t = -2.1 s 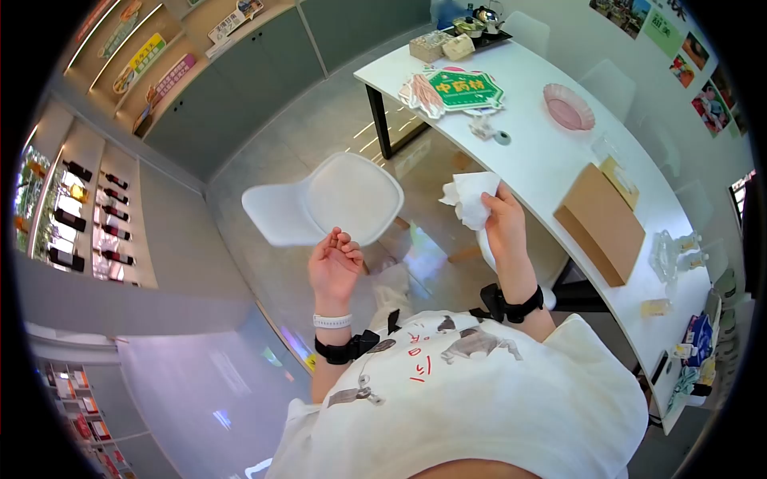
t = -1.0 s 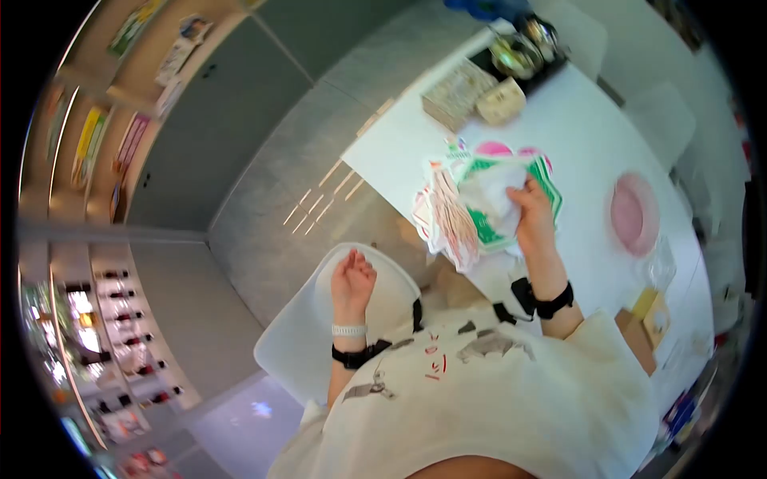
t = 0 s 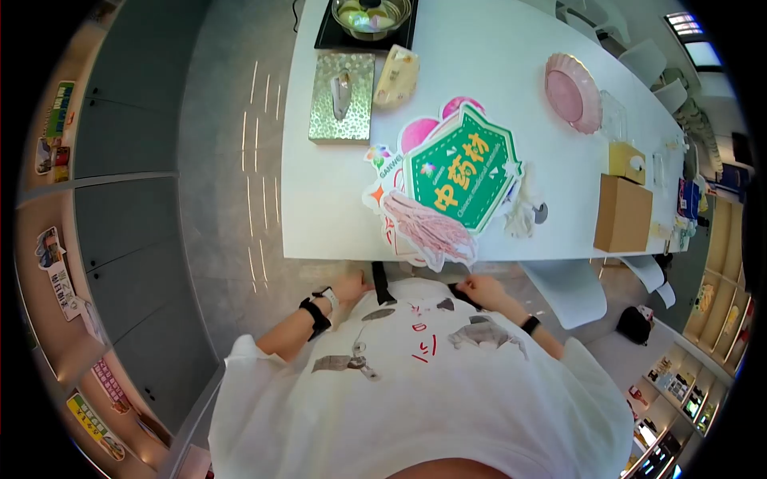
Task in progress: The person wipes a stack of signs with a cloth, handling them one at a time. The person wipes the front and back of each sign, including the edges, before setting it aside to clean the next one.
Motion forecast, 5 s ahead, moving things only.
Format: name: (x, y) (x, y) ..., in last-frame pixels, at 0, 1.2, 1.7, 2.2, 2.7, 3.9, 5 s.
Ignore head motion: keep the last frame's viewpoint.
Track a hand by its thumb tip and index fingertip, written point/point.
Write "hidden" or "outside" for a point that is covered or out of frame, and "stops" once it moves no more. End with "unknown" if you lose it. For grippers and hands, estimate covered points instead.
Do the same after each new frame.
white wiping cloth: (519, 219) (519, 219) (519, 219) (516, 225) (458, 227) (431, 254) (435, 279)
green Chinese medicinal materials sign: (453, 183) (453, 183) (453, 183) (448, 189) (445, 195) (438, 216) (422, 233)
left hand: (371, 288)/(361, 285) (396, 291)/(393, 293) (387, 292)/(388, 289) (423, 270)/(434, 269) (420, 263)/(424, 261) (412, 261)/(414, 264) (376, 264)/(377, 257)
right hand: (458, 287)/(467, 287) (456, 290)/(455, 289) (454, 306)/(452, 300) (514, 243)/(519, 234) (461, 252)/(457, 238) (434, 278)/(417, 274) (456, 282)/(433, 278)

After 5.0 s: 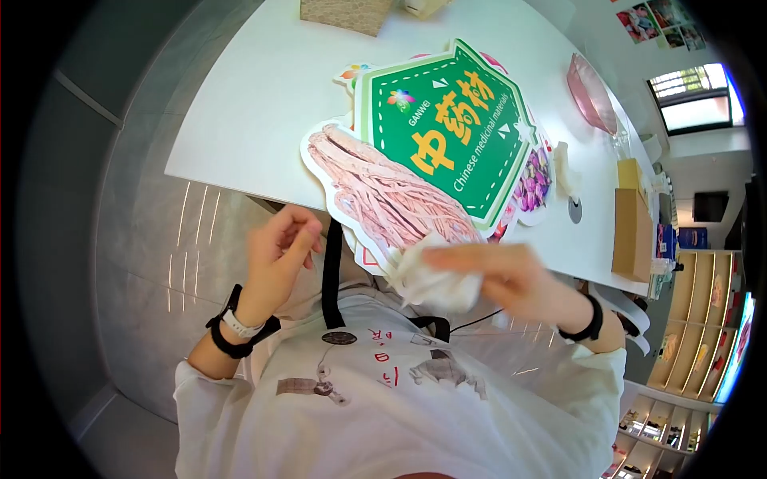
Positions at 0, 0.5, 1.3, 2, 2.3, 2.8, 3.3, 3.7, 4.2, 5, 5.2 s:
white wiping cloth: (434, 278) (480, 237) (436, 268) (454, 257) (444, 252) (455, 253) (445, 242) (463, 238) (458, 241) (455, 248) (466, 267)
green Chinese medicinal materials sign: (425, 156) (444, 157) (422, 118) (418, 123) (417, 116) (411, 126) (414, 126) (412, 113) (413, 117) (430, 124) (409, 106)
left hand: (309, 228)/(314, 218) (356, 227)/(351, 173) (342, 192)/(340, 157) (374, 214)/(362, 163) (377, 213)/(362, 162) (396, 231)/(378, 178) (404, 229)/(391, 183) (382, 205)/(383, 167) (348, 205)/(380, 173) (347, 204)/(390, 182) (364, 202)/(377, 166)
right hand: (485, 280)/(440, 263) (506, 269)/(482, 238) (463, 291)/(460, 271) (460, 298)/(454, 287) (458, 292)/(450, 281) (468, 288)/(460, 274) (448, 285)/(441, 270) (486, 253)/(484, 228) (431, 267)/(420, 250) (414, 286)/(392, 266) (442, 309)/(406, 297)

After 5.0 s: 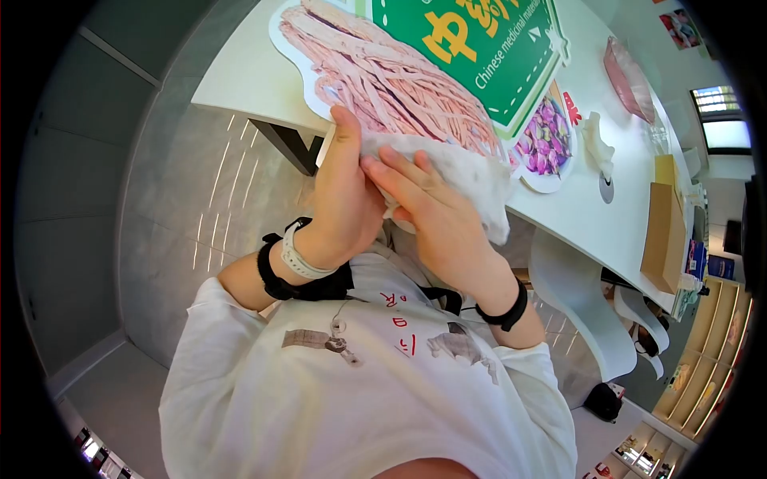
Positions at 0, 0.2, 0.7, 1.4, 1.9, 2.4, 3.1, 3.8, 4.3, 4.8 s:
white wiping cloth: (455, 177) (469, 205) (576, 159) (305, 53) hidden hidden hidden hidden hidden hidden
green Chinese medicinal materials sign: (434, 54) (403, 24) (462, 3) outside (554, 7) (544, 45) (504, 39) (502, 9) (488, 22) (482, 21)
left hand: (333, 107)/(387, 101) (337, 88)/(365, 73) (405, 119)/(399, 61) (386, 162)/(383, 90) (396, 171)/(405, 106) (379, 190)/(370, 91) (339, 177)/(331, 69) (331, 172)/(322, 72) (328, 177)/(326, 102) (317, 181)/(318, 92)
right hand: (404, 212)/(374, 174) (438, 249)/(394, 221) (641, 129)/(617, 75) (322, 186)/(263, 65) unknown

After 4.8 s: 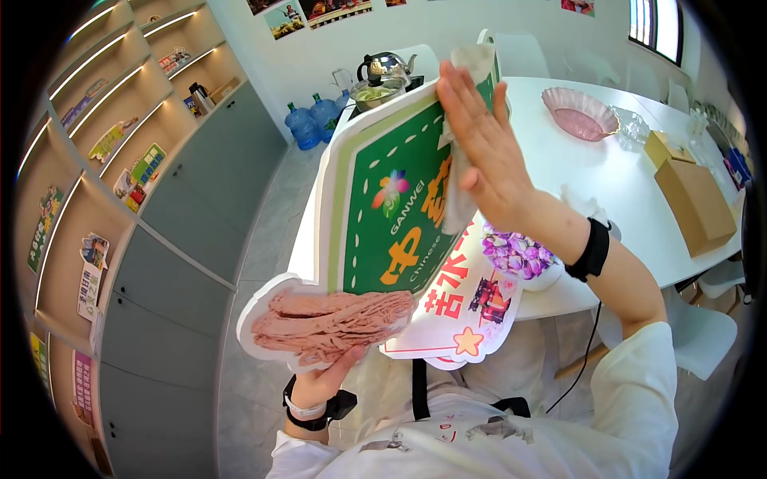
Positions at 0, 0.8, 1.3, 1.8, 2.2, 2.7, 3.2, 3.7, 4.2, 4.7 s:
white wiping cloth: (461, 120) (526, 170) (566, 164) (555, 178) (488, 207) (485, 218) (479, 225) (461, 227) (551, 237) (540, 192)
green Chinese medicinal materials sign: (405, 234) (401, 219) (438, 113) (376, 216) (371, 223) (355, 225) (363, 234) (363, 234) (402, 228) (390, 235)
left hand: (359, 352)/(344, 313) (300, 312)/(285, 264) (288, 265)/(335, 233) (395, 299)/(392, 266) (384, 304)/(383, 272) (376, 317)/(369, 283) (385, 323)/(380, 290) (391, 327)/(388, 296) (282, 287)/(333, 250) (307, 280)/(357, 255)
right hand: (454, 185)/(441, 74) (497, 128)/(483, 99) (567, 120)/(558, 111) (561, 125)/(550, 112) (499, 218)/(486, 188) (495, 237)/(481, 191) (486, 244)/(473, 200) (467, 250)/(451, 207) (524, 191)/(519, 180) (549, 182)/(542, 172)

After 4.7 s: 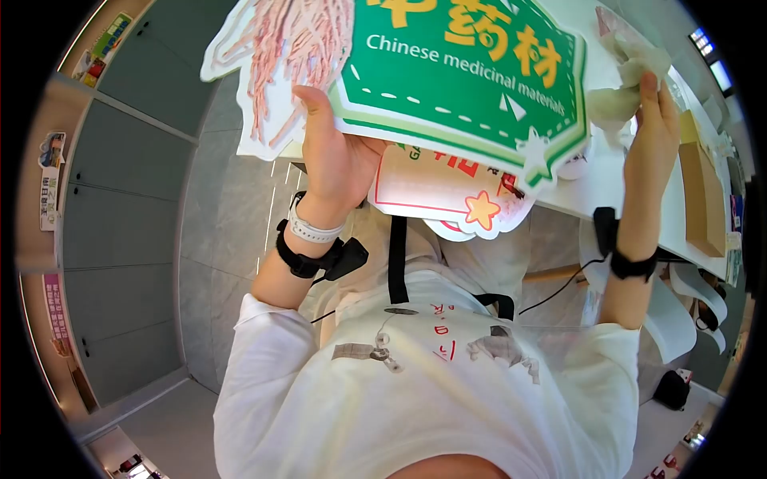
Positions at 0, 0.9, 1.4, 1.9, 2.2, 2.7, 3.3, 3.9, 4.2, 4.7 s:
white wiping cloth: (623, 78) (520, 148) (609, 166) (579, 169) (600, 179) (587, 207) (615, 184) (630, 150) (576, 27) outside
green Chinese medicinal materials sign: (431, 42) (448, 47) (413, 33) (428, 41) (448, 38) (458, 46) (512, 28) (453, 43) (459, 41) (450, 41)
left hand: (288, 86)/(370, 63) (280, 108)/(354, 68) (249, 115)/(297, 72) (251, 97)/(308, 61) (267, 80)/(332, 51) (255, 84)/(333, 44) (409, 104)/(403, 67) (432, 139)/(433, 110) (465, 158)/(462, 125) (468, 178)/(467, 129)
right hand: (643, 74)/(629, 61) (506, 174)/(506, 132) (604, 177)/(616, 141) (585, 164)/(583, 151) (618, 180)/(613, 144) (590, 176)/(598, 153) (638, 125)/(618, 115) (656, 132)/(638, 118) outside outside

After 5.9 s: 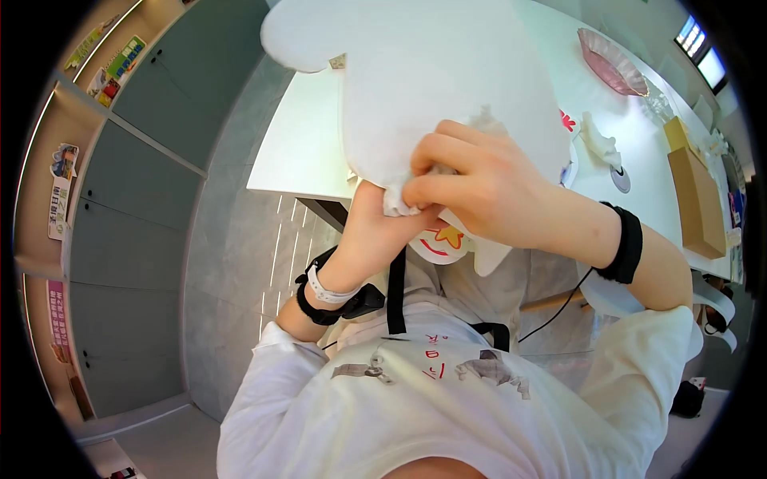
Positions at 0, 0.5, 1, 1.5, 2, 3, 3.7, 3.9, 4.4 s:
white wiping cloth: (405, 194) (385, 172) (380, 104) (544, 85) (506, 73) (503, 27) (393, 93) (331, 87) (324, 99)
green Chinese medicinal materials sign: (437, 96) (437, 90) (483, 168) (487, 153) (479, 123) (459, 108) (448, 108) (497, 87) (522, 88)
left hand: (439, 208)/(430, 173) (435, 195)/(431, 178) (449, 206)/(446, 154) (399, 170)/(383, 132) (411, 166)/(390, 115) (399, 156)/(384, 100) (387, 165)/(365, 98) (396, 164)/(367, 99) (398, 177)/(366, 106)
right hand: (440, 198)/(424, 198) (424, 170)/(409, 173) (398, 101)/(387, 90) (540, 33)/(543, 36) (499, 22)/(499, 8) outside (397, 49)/(386, 32) (343, 41)/(325, 27) (332, 47)/(306, 32)

